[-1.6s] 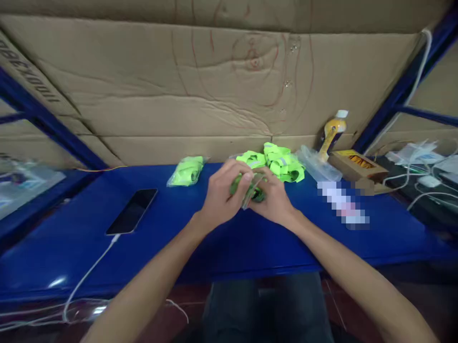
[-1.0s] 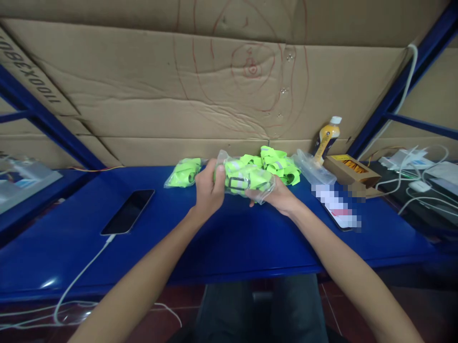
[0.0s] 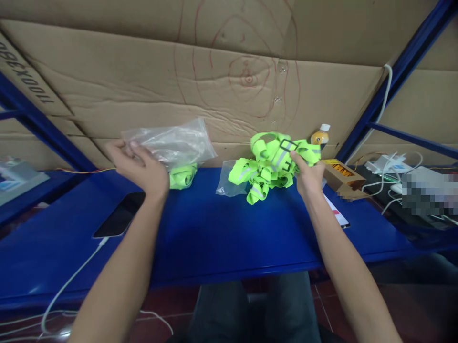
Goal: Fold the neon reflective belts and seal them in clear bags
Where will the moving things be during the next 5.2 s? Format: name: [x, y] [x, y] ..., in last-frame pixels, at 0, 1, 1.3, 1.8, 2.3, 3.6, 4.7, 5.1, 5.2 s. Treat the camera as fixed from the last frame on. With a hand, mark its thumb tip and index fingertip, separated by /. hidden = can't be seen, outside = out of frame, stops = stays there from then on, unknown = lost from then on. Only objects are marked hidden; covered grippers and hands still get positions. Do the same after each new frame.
neon reflective belt: [283, 155] [258, 172] [258, 177] [258, 179] [270, 195] stops
clear plastic bag: [172, 145] [204, 178] stops
neon reflective belt: [182, 176] [186, 169] [182, 172] [189, 146] [230, 182] [234, 187] [237, 180] [239, 174] [254, 167]
clear plastic bag: [182, 177] [187, 169] [184, 171] [195, 145] [231, 183] [232, 189] [234, 179] [236, 175] [215, 169]
left hand: [135, 142]/[137, 140] [196, 169]/[179, 166] [195, 175]/[174, 170] [191, 149]/[192, 148] [223, 160]/[242, 182] [222, 178]/[219, 186] [229, 173]/[232, 154] [220, 163]/[218, 168] [200, 147]/[201, 168]
right hand: [288, 153]/[294, 152] [269, 165]/[272, 180] [262, 173]/[269, 184] [264, 172]/[269, 182] [264, 172]/[265, 179] [250, 186]/[251, 188] [244, 189]/[242, 184] [257, 177]/[258, 174] [270, 166]/[269, 166]

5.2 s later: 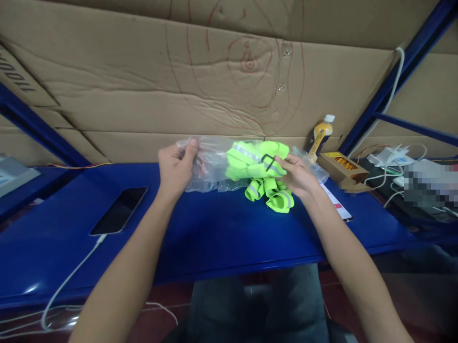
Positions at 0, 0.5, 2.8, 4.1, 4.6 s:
neon reflective belt: [256, 160] [285, 131] [261, 157] stops
clear plastic bag: [215, 163] [195, 137] [215, 168] [243, 172] [247, 177]
left hand: [199, 139]/[200, 162] [196, 156]/[195, 141] [231, 178]/[229, 167] [241, 182]/[242, 152] [248, 197]/[249, 150]
right hand: [273, 159]/[272, 159] [293, 149]/[294, 130] [319, 171]/[322, 167] [250, 164]/[258, 176] [252, 171]/[264, 185]

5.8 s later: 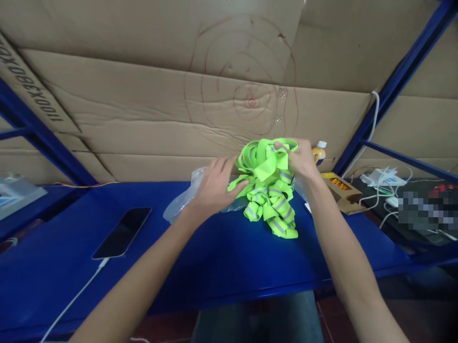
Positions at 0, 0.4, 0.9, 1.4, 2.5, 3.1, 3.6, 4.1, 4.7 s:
neon reflective belt: [263, 160] [276, 153] [252, 172] [253, 154] [264, 163] [285, 134] [265, 151] [255, 165] [261, 163]
left hand: [246, 180]/[239, 156] [268, 161]/[262, 151] [259, 158]/[256, 159] [243, 153]/[244, 146] [266, 159]/[267, 144] [257, 137]/[249, 111] [227, 143]/[226, 138] [260, 155]/[251, 150] [259, 155]/[261, 143]
right hand: [272, 141]/[274, 148] [285, 122]/[290, 142] [259, 157]/[263, 144] [289, 127]/[294, 133] [268, 145]/[269, 146] [304, 117]/[299, 118] [310, 110]/[304, 111] [266, 128]/[269, 132] [268, 120]/[272, 129]

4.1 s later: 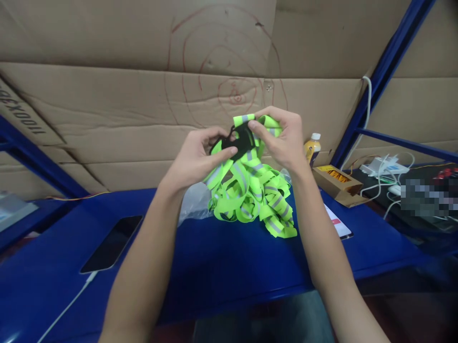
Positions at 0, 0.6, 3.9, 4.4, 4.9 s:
neon reflective belt: [240, 162] [247, 159] [223, 181] [226, 182] [225, 186]
left hand: [243, 150]/[234, 146] [244, 151]/[243, 137] [203, 130]/[194, 132] [237, 154]/[233, 150] [243, 161]/[238, 162]
right hand: [244, 120]/[251, 126] [247, 112]/[255, 122] [271, 121]/[267, 120] [246, 136]/[244, 134] [240, 143]/[239, 144]

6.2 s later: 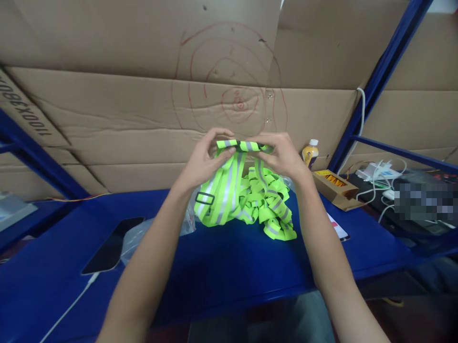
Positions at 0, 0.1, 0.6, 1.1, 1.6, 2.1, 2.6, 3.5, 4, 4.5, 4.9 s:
neon reflective belt: [225, 181] [227, 179] [227, 179] [229, 184] [229, 185] [226, 181] [234, 171] [231, 157] [237, 160] [228, 153] [244, 163]
left hand: [240, 151]/[235, 145] [234, 144]/[237, 152] [240, 162]/[237, 150] [247, 160]/[247, 155] [240, 141]/[241, 155] [228, 155]/[223, 147] [242, 167]/[240, 148] [236, 165]/[232, 144] [237, 144]/[236, 157] [234, 159]/[229, 143] [252, 176]/[251, 154]
right hand: [250, 153]/[243, 151] [253, 147]/[241, 145] [247, 160]/[244, 138] [237, 167]/[258, 160] [241, 167]/[249, 160] [225, 168]/[221, 149] [234, 170]/[235, 164] [235, 166]/[230, 137] [241, 162]/[238, 160] [227, 165]/[224, 135] [244, 176]/[236, 156]

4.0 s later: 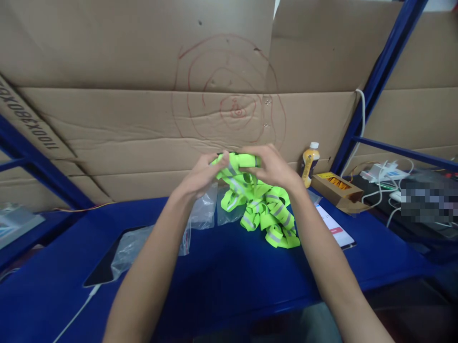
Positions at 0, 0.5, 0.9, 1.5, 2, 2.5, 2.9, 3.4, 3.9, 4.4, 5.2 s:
clear plastic bag: [204, 209] [204, 209] [204, 209] [204, 209] [204, 209] [204, 209] [204, 209] [204, 209] [204, 209] [204, 209] [235, 174]
neon reflective belt: [235, 168] [225, 161] [242, 171] [225, 166] [232, 164] [229, 160] [230, 165] [234, 169] [236, 172] [245, 163] [275, 153]
left hand: [233, 153]/[234, 164] [231, 167]/[227, 151] [250, 184]/[249, 162] [231, 149]/[229, 152] [243, 172]/[238, 155] [245, 160]/[230, 146] [240, 162]/[231, 151] [234, 157]/[242, 152] [221, 159]/[238, 149] [218, 150]/[221, 135] [245, 188]/[233, 139]
right hand: [239, 170]/[236, 167] [224, 174]/[221, 144] [242, 184]/[235, 164] [234, 172]/[218, 157] [236, 140]/[228, 148] [249, 137]/[234, 123] [243, 139]/[236, 163] [235, 143]/[228, 158] [217, 160]/[223, 165] [243, 146]/[245, 154] [272, 137]/[275, 146]

